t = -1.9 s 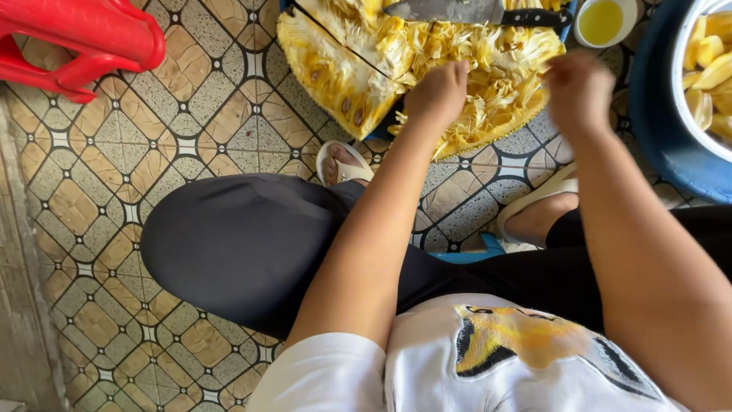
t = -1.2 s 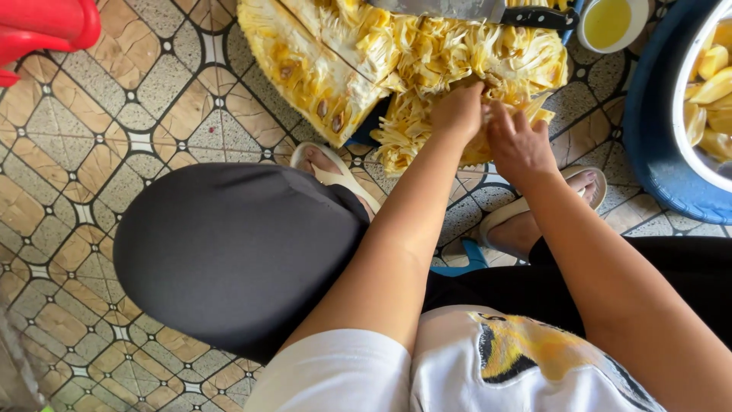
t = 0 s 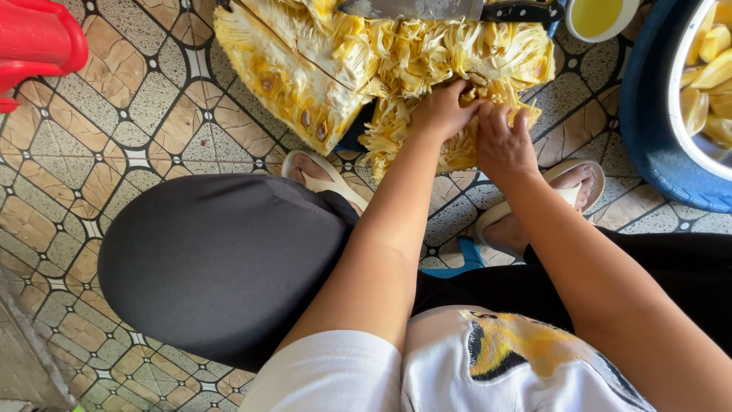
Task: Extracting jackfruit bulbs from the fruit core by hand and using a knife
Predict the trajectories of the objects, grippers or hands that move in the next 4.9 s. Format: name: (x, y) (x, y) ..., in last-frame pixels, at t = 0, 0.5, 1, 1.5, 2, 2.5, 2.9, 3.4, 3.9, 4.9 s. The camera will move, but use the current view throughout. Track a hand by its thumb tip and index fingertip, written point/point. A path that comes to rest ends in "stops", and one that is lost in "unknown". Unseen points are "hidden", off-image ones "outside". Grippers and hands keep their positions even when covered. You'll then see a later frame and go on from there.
left hand: (481, 99)/(471, 90) (491, 103)/(476, 97) (483, 106)/(470, 112) (473, 108)/(467, 110) (460, 122)/(461, 110) (465, 120)/(466, 114) (467, 118)/(463, 116) (472, 113)/(466, 116) (473, 117)/(464, 114) (474, 155)/(504, 102)
right hand: (479, 136)/(486, 113) (483, 130)/(485, 106) (488, 129)/(486, 108) (488, 129)/(487, 104) (484, 130)/(488, 103) (483, 126)/(489, 101) (484, 125)/(488, 100) (478, 123)/(484, 100) (482, 119)/(486, 96) (559, 148)/(555, 127)

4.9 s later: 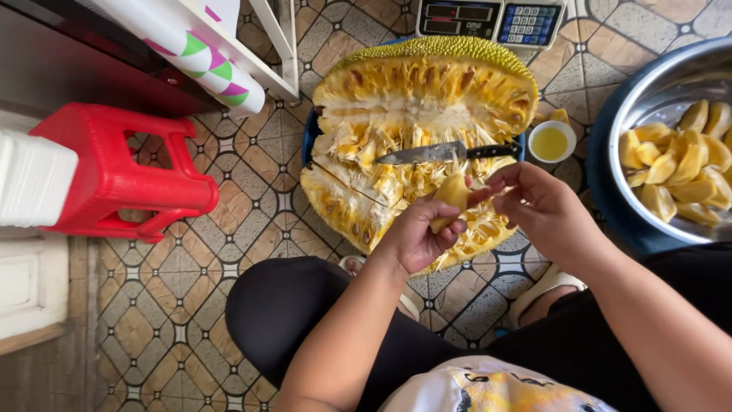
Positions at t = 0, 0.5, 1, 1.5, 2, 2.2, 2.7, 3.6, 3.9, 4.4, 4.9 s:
yellow jackfruit bulb: (450, 199) (430, 219) (439, 213) (434, 199) (364, 188) (391, 188) (603, 169) hidden hidden hidden hidden
left hand: (456, 211)/(469, 184) (425, 194)/(448, 219) (425, 183)/(444, 197) (434, 191)/(443, 194) (342, 177)/(373, 174) (372, 178)/(403, 180) (411, 200)/(412, 175) (425, 196)/(422, 199) (425, 201)/(424, 206) (437, 222)/(423, 208) (438, 226)/(423, 210)
right hand: (496, 198)/(490, 188) (448, 194)/(441, 191) (445, 195)/(442, 190) (454, 190)/(442, 182) (467, 186)/(454, 184) (448, 197)/(442, 197) (602, 155)/(597, 156) (438, 211)/(431, 196) (425, 198)/(435, 200) (431, 198)/(435, 200) (440, 211)/(441, 205)

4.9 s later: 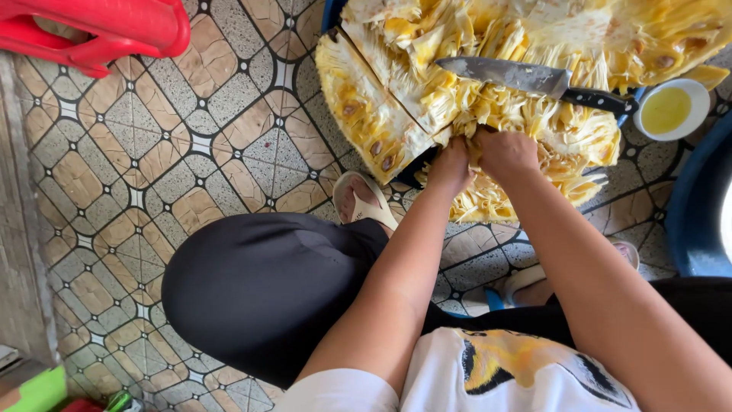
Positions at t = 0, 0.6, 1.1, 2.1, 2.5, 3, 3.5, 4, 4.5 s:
yellow jackfruit bulb: hidden hidden (480, 144) (604, 200) (572, 170) (580, 179) (558, 203) (560, 207) (582, 220)
left hand: (472, 177)/(461, 151) (466, 179)/(457, 150) (465, 161)/(463, 153) (622, 246)/(595, 193) (584, 201)/(577, 179) (617, 208)/(614, 196) (584, 222)/(567, 210) (576, 172)/(583, 206) (606, 192)/(577, 226)
right hand: (483, 160)/(486, 152) (480, 140)/(491, 147) (491, 156)/(493, 152) (628, 178)/(629, 186) (641, 158)/(646, 137) (605, 163)/(594, 161) (559, 197)/(580, 190) (608, 195)/(591, 173) (638, 154)/(612, 169)

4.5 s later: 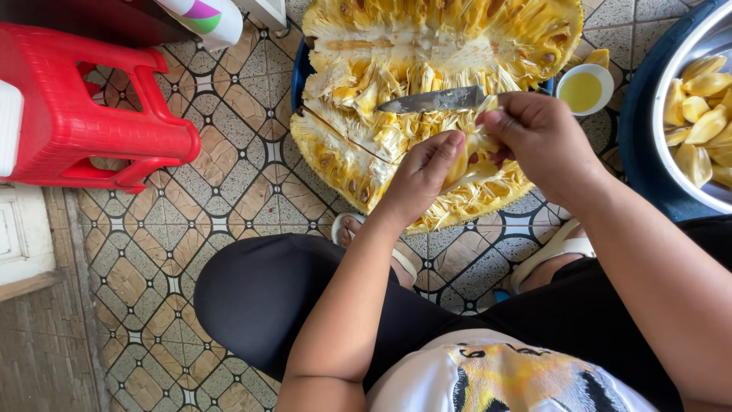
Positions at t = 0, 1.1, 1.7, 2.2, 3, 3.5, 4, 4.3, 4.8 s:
yellow jackfruit bulb: (456, 164) (435, 140) (382, 136) (436, 143) (436, 147) (435, 147) (432, 157) (425, 144) hidden
left hand: (458, 138)/(459, 171) (429, 118)/(449, 136) (340, 111)/(386, 112) (404, 115)/(451, 119) (398, 123)/(450, 127) (397, 124)/(446, 124) (433, 128)/(449, 140) (404, 120)/(429, 122) (423, 138)/(428, 133)
right hand: (489, 111)/(483, 128) (474, 129)/(465, 147) (463, 175)/(463, 151) (451, 148)/(453, 147) (459, 148)/(452, 148) (458, 153)/(454, 150) (525, 110)/(530, 117) (472, 125)/(468, 124) (677, 118)/outside

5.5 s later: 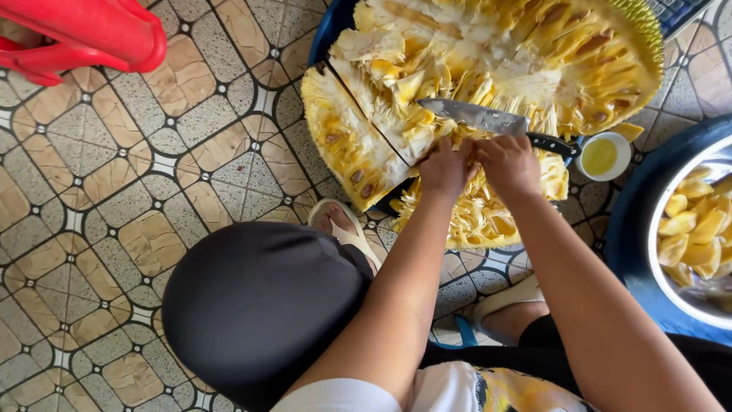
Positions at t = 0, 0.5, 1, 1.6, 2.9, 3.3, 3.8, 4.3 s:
yellow jackfruit bulb: hidden hidden (466, 174) (557, 196) hidden hidden hidden hidden
left hand: (472, 168)/(467, 145) (465, 164)/(463, 159) (471, 185)/(465, 166) (557, 203)/(557, 174) (480, 177)/(481, 164) (495, 170)/(487, 154) (492, 175)/(477, 172) (480, 165)/(471, 171)
right hand: (479, 157)/(476, 143) (525, 161)/(525, 150) (491, 185)/(488, 171) (553, 219)/(570, 187) (573, 214)/(580, 199) (508, 193)/(499, 170) (497, 181)/(493, 171) (479, 161)/(484, 167)

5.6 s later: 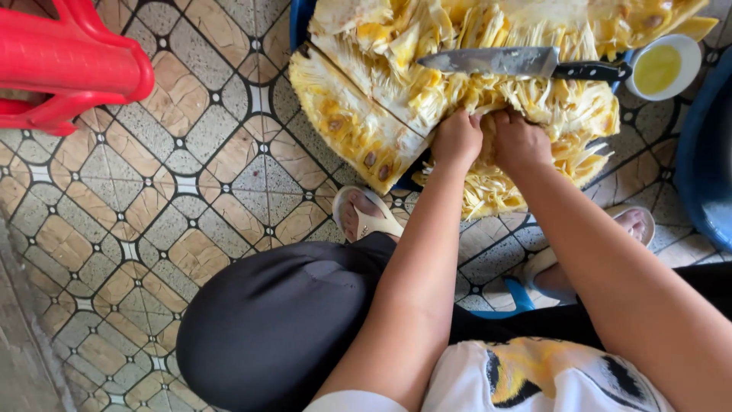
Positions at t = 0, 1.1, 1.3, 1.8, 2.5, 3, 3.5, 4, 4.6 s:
yellow jackfruit bulb: (489, 132) (555, 137) (533, 142) (521, 149) (503, 159) (465, 146) (567, 148) hidden hidden
left hand: (476, 113)/(472, 119) (567, 113)/(562, 123) (515, 120)/(523, 121) (526, 119)/(523, 118) (519, 125)/(522, 134) (464, 114)/(494, 123) (551, 144)/(549, 138) (460, 117)/(462, 113) (519, 115)/(519, 108)
right hand: (501, 141)/(500, 117) (563, 121)/(564, 112) (574, 117)/(574, 121) (555, 153)/(549, 147) (544, 160)/(546, 153) (546, 165)/(538, 148) (586, 133)/(557, 126) outside (562, 141)/(558, 111)

